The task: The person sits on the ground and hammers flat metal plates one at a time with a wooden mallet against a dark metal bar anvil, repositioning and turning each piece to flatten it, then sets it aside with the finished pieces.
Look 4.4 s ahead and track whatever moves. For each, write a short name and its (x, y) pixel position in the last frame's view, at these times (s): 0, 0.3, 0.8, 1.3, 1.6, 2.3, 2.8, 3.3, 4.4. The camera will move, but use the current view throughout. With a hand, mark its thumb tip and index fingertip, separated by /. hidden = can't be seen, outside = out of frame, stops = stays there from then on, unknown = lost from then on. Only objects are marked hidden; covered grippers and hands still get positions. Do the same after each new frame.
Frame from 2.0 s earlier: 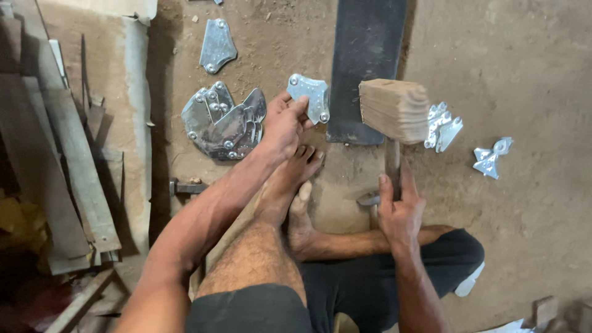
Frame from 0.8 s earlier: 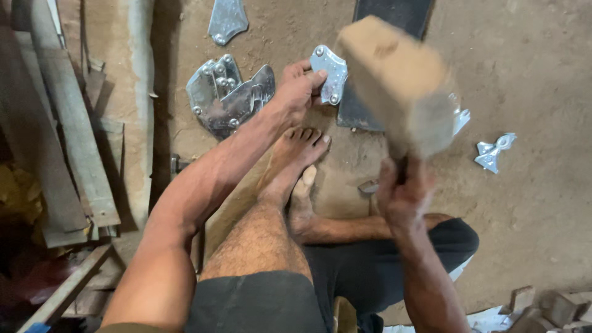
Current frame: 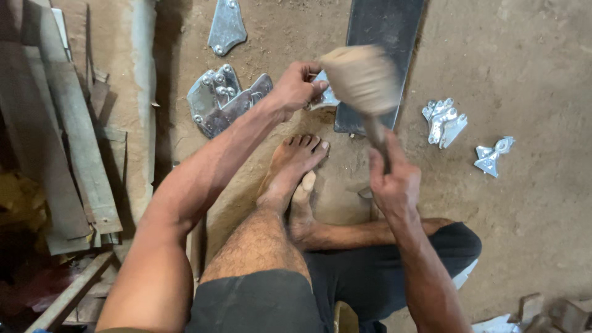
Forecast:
wooden mallet: (363, 81) (366, 72) (387, 85) (407, 126) (378, 176) (358, 175) (358, 175) (412, 155) (391, 67)
wide shiny metal plate: (324, 93) (325, 92) (327, 92) (322, 103) (230, 21) (219, 25) stops
wide shiny metal plate: hidden hidden hidden hidden hidden (461, 129) (364, 139) (340, 84) (323, 91)
left hand: (328, 86)/(337, 79) (326, 90)/(335, 78) (325, 93)/(333, 79) (320, 101)/(321, 89) (226, 23)/(218, 2) (271, 98)/(273, 84) (358, 137)/(359, 132) (339, 85)/(342, 80) (322, 88)/(327, 87)
right hand: (378, 161)/(390, 140) (377, 156)/(388, 135) (384, 145)/(409, 121) (393, 194)/(405, 187) (388, 234)/(399, 232) (454, 132)/(456, 135) (381, 179)/(387, 164) (404, 229)/(408, 221) (386, 159)/(391, 166)

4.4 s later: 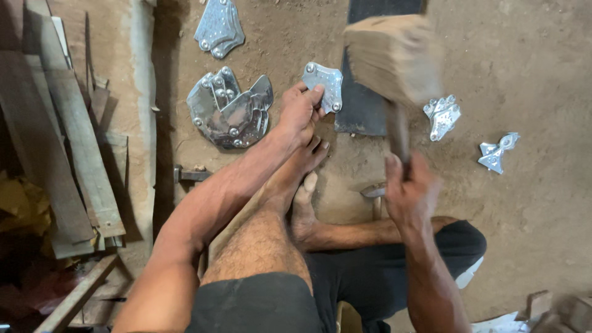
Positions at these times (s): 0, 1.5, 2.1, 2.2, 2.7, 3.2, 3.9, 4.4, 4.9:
wooden mallet: (392, 61) (401, 61) (408, 120) (368, 91) (405, 82) (374, 59) (371, 171) (357, 175) (357, 175)
wide shiny metal plate: (324, 87) (324, 88) (328, 89) (324, 94) (328, 89) (324, 94) (222, 11) (210, 20) (210, 20)
wide shiny metal plate: hidden hidden hidden hidden hidden hidden hidden (441, 121) (465, 152)
left hand: (322, 83)/(327, 82) (323, 79)/(326, 79) (327, 90)/(336, 85) (327, 90)/(335, 83) (329, 91)/(339, 79) (326, 93)/(332, 84) (216, 17)/outside (187, 30)/(186, 2) (289, 107)/(300, 89)
right hand: (387, 155)/(393, 162) (389, 152)/(394, 166) (386, 179)/(390, 179) (377, 168)/(386, 168) (387, 163)/(392, 168) (378, 155)/(386, 165) (392, 229)/(400, 227) (425, 114)/(454, 104) (473, 155)/(477, 154)

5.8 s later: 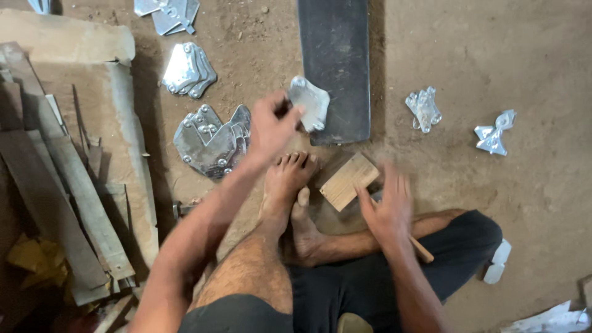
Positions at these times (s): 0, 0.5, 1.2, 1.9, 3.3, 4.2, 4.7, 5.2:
wooden mallet: (350, 181) (385, 119) (378, 86) (325, 92) (337, 72) (376, 111) (352, 177) (352, 177)
wide shiny metal plate: (309, 103) (317, 95) (303, 101) (299, 99) (305, 101) (301, 111) (185, 62) (181, 69)
left hand: (302, 110)/(298, 114) (317, 96)/(323, 93) (300, 102)/(302, 99) (303, 95)/(306, 94) (306, 102)/(314, 90) (300, 112)/(298, 97) (173, 70)/(170, 53) (241, 119)/(240, 100)
right hand: (359, 190)/(383, 164) (386, 200)/(394, 195) (375, 171)/(383, 168) (369, 164)/(377, 161) (368, 160)/(377, 170) (391, 186)/(400, 194) (402, 188)/(407, 182) (415, 111)/(435, 107)

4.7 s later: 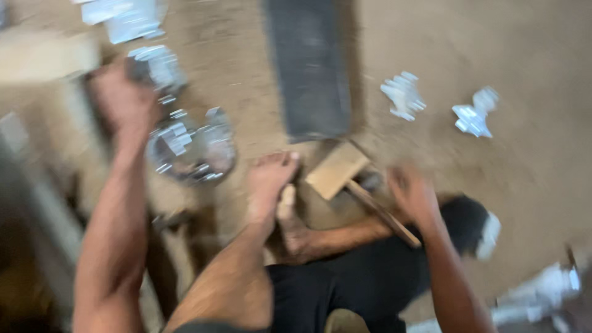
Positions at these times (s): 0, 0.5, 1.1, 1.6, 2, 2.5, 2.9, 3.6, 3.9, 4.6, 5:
wooden mallet: (338, 170) (338, 170) (338, 170) (368, 126) (328, 88) (415, 104) (324, 91) (362, 114) (341, 77) (315, 87) (344, 78)
narrow triangular metal plate: hidden (411, 105) (329, 146) (296, 97) (286, 101) (286, 106) (287, 110) (281, 105) (291, 105) (294, 114) (297, 103)
left hand: (141, 78)/(136, 60) (217, 123)/(213, 104) (304, 145)/(307, 133) (283, 106)/(276, 103) (287, 106)/(281, 102) (323, 92)/(345, 76) (288, 112)/(275, 93) (280, 108)/(285, 98) (288, 108)/(290, 95) (293, 105)/(293, 90) (295, 105)/(295, 90)
right hand: (389, 176)/(394, 169) (396, 98)/(414, 92) (343, 195)/(356, 176) (380, 204)/(389, 187) (350, 166)/(359, 147) (395, 187)/(392, 184) (354, 170)/(363, 154) (371, 185)/(376, 179) (361, 155)/(368, 147) (357, 160)/(370, 162) (354, 153)/(364, 153)

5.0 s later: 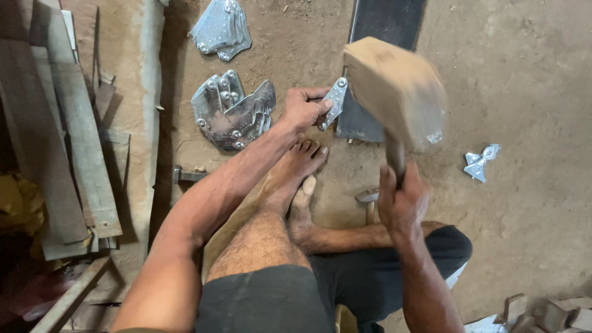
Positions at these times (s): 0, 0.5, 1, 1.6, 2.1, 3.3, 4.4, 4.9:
wooden mallet: (394, 93) (364, 81) (380, 90) (386, 85) (411, 88) (411, 109) (392, 90) (377, 86)
narrow triangular metal plate: (334, 102) (330, 107) (331, 103) (331, 102) (329, 91) stops
left hand: (332, 103)/(335, 89) (331, 104)/(336, 90) (330, 103)/(334, 89) (329, 103)/(334, 92) (328, 92)/(331, 81) (328, 90)/(331, 81) stops
right hand: (383, 163)/(389, 165) (379, 160)/(388, 165) (376, 156)/(388, 155) (376, 150)/(386, 158) (391, 162)/(389, 176) (387, 171)/(397, 169) (379, 169)/(386, 176) (375, 172)/(386, 182)

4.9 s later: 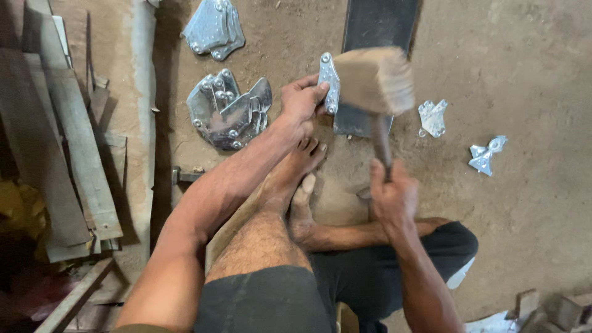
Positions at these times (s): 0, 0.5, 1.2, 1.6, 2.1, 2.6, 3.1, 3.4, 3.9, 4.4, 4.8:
wooden mallet: (375, 80) (422, 104) (407, 106) (425, 89) (378, 64) (360, 87) (405, 109) (398, 110) (395, 94) (393, 75) (413, 105)
narrow triangular metal plate: (328, 83) (349, 78) (322, 84) (328, 87) (331, 85) (329, 91) (330, 83) (330, 83) (327, 94) stops
left hand: (327, 84)/(331, 77) (330, 93)/(344, 79) (317, 88)/(319, 77) (324, 88)/(327, 77) (326, 88)/(330, 76) (327, 85)/(330, 75) (327, 84)/(331, 72) (327, 83)/(330, 73) (323, 96)/(330, 86) (327, 94)/(334, 80) (328, 93)/(335, 77)
right hand: (375, 168)/(387, 178) (400, 179)/(394, 195) (387, 178)/(381, 194) (391, 165)/(396, 167) (379, 161)/(390, 169) (377, 166)/(387, 172) (379, 170)/(391, 183) (377, 170)/(388, 170) (387, 172)/(391, 184) (382, 164)/(390, 172) (377, 165)/(390, 180)

